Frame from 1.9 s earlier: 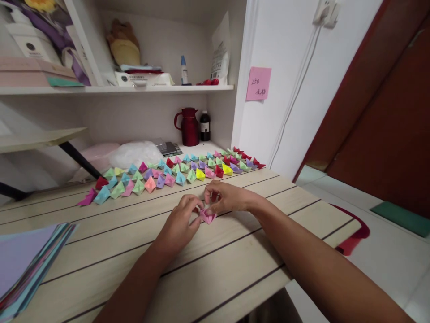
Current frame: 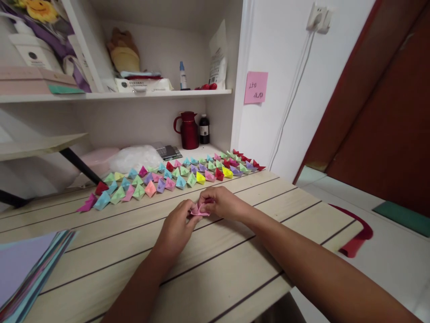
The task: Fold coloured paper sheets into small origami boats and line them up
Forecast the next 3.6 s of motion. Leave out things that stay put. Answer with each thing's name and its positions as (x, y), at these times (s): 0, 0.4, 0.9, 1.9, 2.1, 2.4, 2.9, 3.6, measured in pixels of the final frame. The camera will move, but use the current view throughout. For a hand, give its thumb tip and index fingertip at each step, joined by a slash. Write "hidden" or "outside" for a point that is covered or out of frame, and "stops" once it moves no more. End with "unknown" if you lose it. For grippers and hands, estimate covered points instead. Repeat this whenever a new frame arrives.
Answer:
pink folded origami paper: (200, 211) (197, 207) (198, 202) (194, 209) (195, 211) (193, 212) (194, 212) (196, 205)
left hand: (198, 216)/(196, 217) (198, 210)/(194, 213) (195, 205)/(188, 209) (190, 214)/(186, 219) (191, 215)/(187, 221) (191, 216)/(189, 220) (192, 215)/(194, 216) (192, 210)/(189, 218)
right hand: (202, 210)/(201, 210) (200, 204)/(202, 208) (197, 208)/(203, 206) (204, 217)/(200, 205) (204, 217)/(202, 210) (203, 218)/(199, 213) (199, 218)/(196, 213) (196, 211)/(194, 192)

